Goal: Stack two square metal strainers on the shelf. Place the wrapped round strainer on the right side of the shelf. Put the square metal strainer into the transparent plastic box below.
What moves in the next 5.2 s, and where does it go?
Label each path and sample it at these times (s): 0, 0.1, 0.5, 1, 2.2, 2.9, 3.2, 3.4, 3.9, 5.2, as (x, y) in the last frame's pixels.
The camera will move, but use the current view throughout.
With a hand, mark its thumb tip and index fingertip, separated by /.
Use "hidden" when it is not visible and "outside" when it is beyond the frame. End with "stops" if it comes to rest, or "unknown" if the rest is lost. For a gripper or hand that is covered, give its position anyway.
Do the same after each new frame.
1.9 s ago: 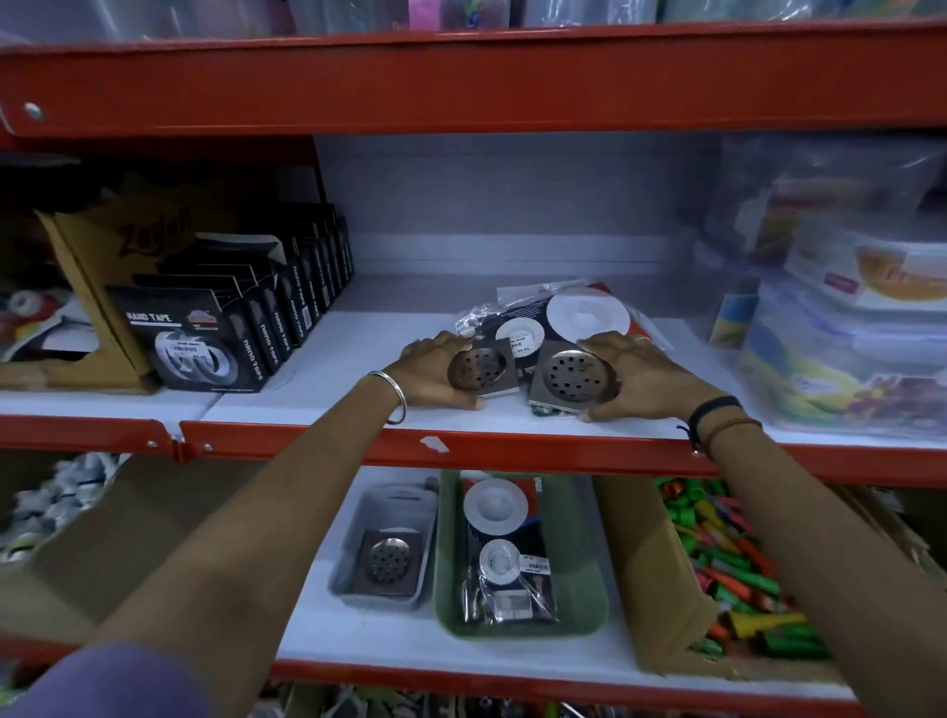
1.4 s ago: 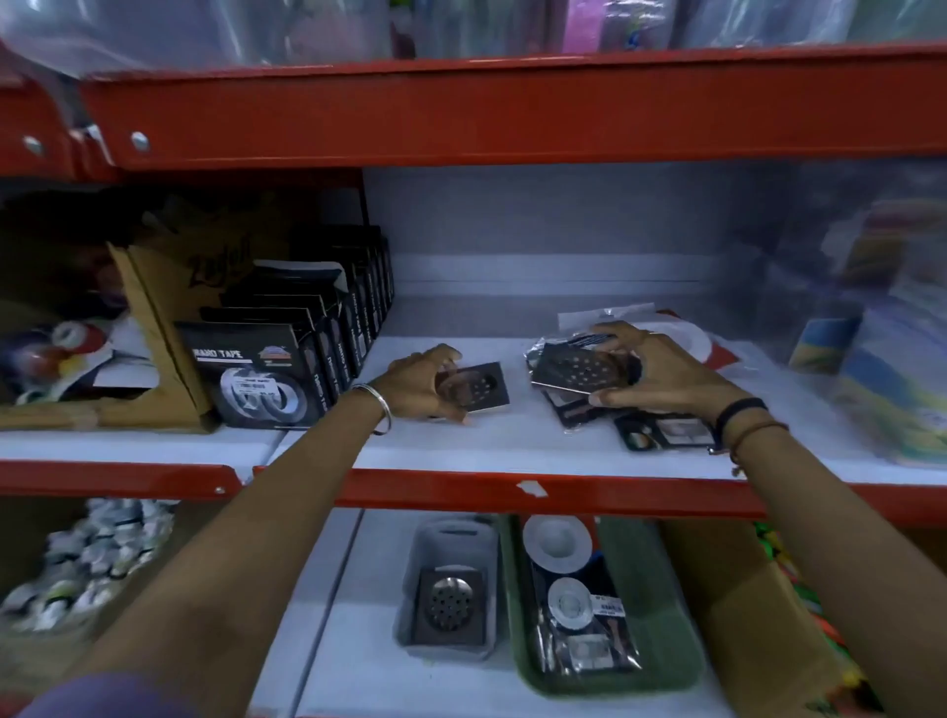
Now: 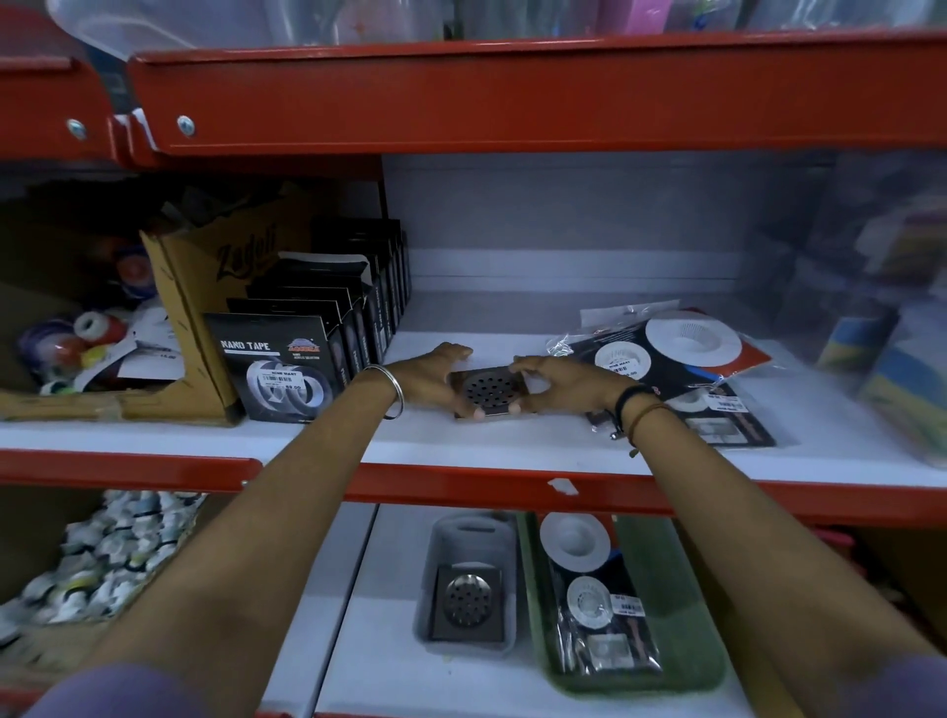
square metal strainer: (490, 389) (488, 390) (488, 390) (488, 390) (488, 390) (491, 392) (489, 390) (496, 375) (497, 634) (441, 622)
packaged white round strainers: (658, 355) (658, 355) (657, 357) (678, 346) (674, 388) stops
packaged white round strainers: (718, 417) (718, 417) (718, 417) (822, 415) hidden hidden hidden hidden hidden hidden
left hand: (484, 413)/(472, 349) (499, 386)/(481, 333) (593, 341)/(565, 330) (687, 397)/(685, 394) (653, 451)/(625, 403) (452, 426)/(435, 366) (445, 426)/(428, 363) (444, 425)/(424, 362) (421, 422)/(395, 361) (420, 427)/(396, 367)
right hand: (510, 408)/(506, 370) (532, 373)/(537, 348) (661, 371)/(664, 386) (736, 352)/(754, 360) (713, 439)/(721, 406) (514, 421)/(522, 356) (506, 416)/(500, 357) (506, 398)/(507, 345) (521, 699)/(497, 611) (500, 437)/(502, 381)

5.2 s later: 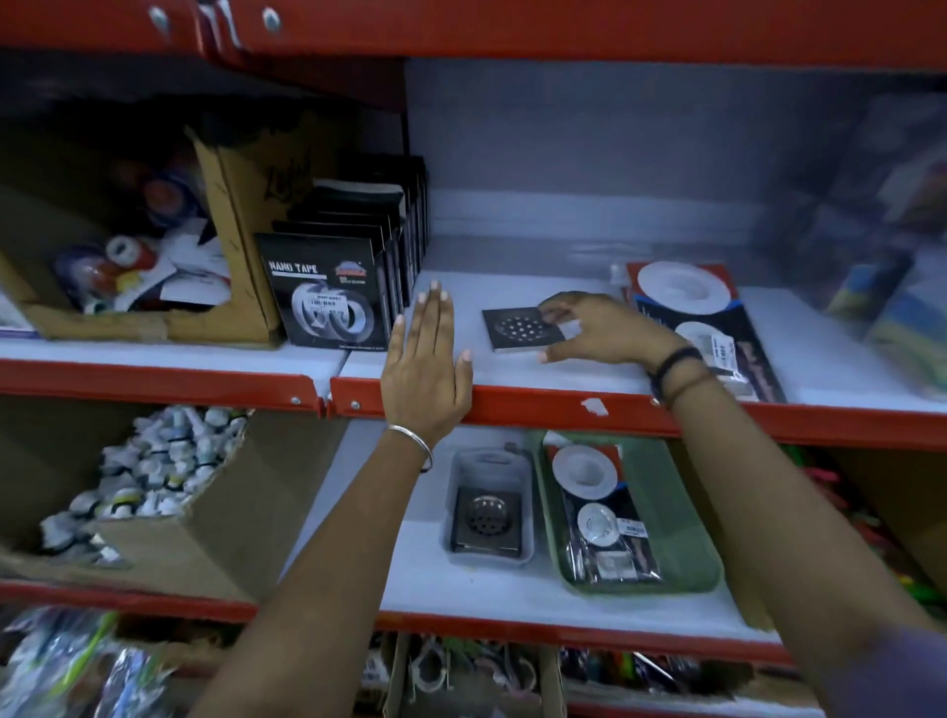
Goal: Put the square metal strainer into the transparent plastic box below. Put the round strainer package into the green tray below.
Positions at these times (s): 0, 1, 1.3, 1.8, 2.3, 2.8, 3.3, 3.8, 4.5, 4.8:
square metal strainer: (522, 327) (550, 489) (492, 491) (484, 515) (491, 520) stops
packaged white round strainers: (698, 323) (698, 323) (698, 323) (698, 323) (698, 323) (704, 326) (779, 341) (670, 570) (636, 509) (677, 533)
left hand: (462, 350)/(439, 294) (459, 349)/(438, 295) (460, 350)/(440, 295) (461, 349)/(443, 297) (526, 326)/(500, 290) (670, 345)/(631, 352) (716, 405)/(688, 418) (642, 693)/(627, 670) (622, 533)/(607, 530) (701, 363)/(685, 337)
right hand: (537, 361)/(537, 312) (576, 539)/(530, 470) (493, 521)/(503, 475) (476, 517)/(497, 483) (656, 419)/(665, 426) (738, 355)/(759, 362) (832, 392)/(843, 400) (738, 667)/(733, 623) (688, 522)/(682, 511) (782, 350)/(789, 329)

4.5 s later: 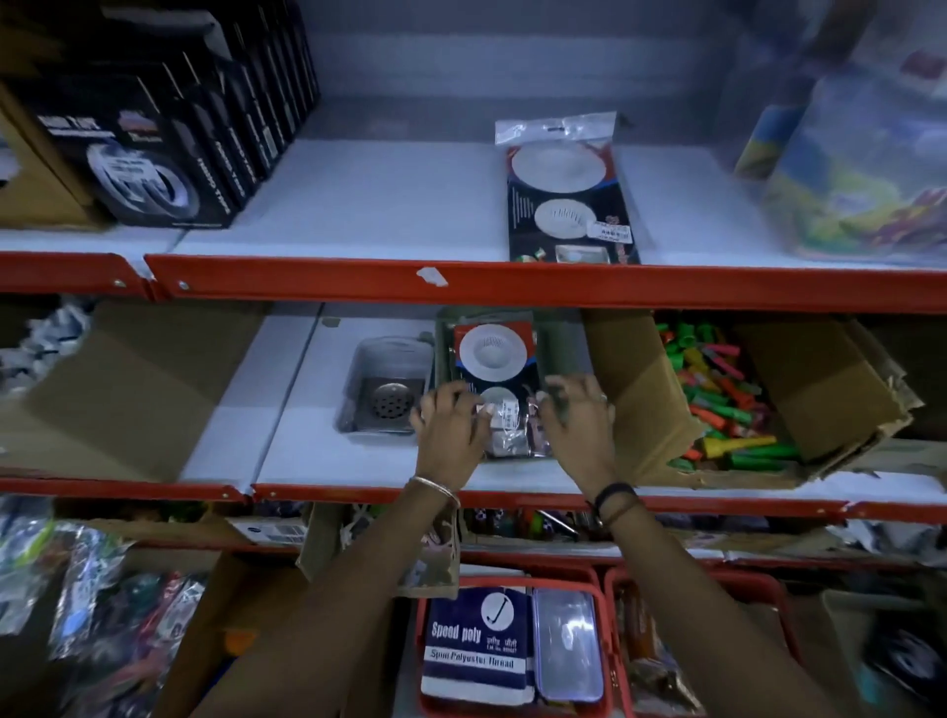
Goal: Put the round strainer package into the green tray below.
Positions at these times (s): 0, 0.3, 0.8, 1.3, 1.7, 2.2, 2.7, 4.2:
packaged white round strainers: (497, 382) (508, 399) (508, 399) hidden hidden hidden hidden hidden
packaged white round strainers: (565, 198) (565, 198) (573, 140) (499, 411) (506, 431) (504, 387) (497, 382) (497, 382)
left hand: (486, 406)/(480, 405) (532, 220)/(521, 191) (525, 181)/(508, 140) (482, 524)/(464, 474) (486, 503)/(478, 467) (460, 409)/(453, 398) (378, 424)/(394, 373) (448, 429)/(439, 403)
right hand: (545, 392)/(547, 383) (619, 201)/(636, 178) (635, 161)/(672, 125) (560, 481)/(582, 425) (548, 479)/(570, 448) (525, 393)/(551, 383) (403, 430)/(400, 385) (529, 432)/(528, 405)

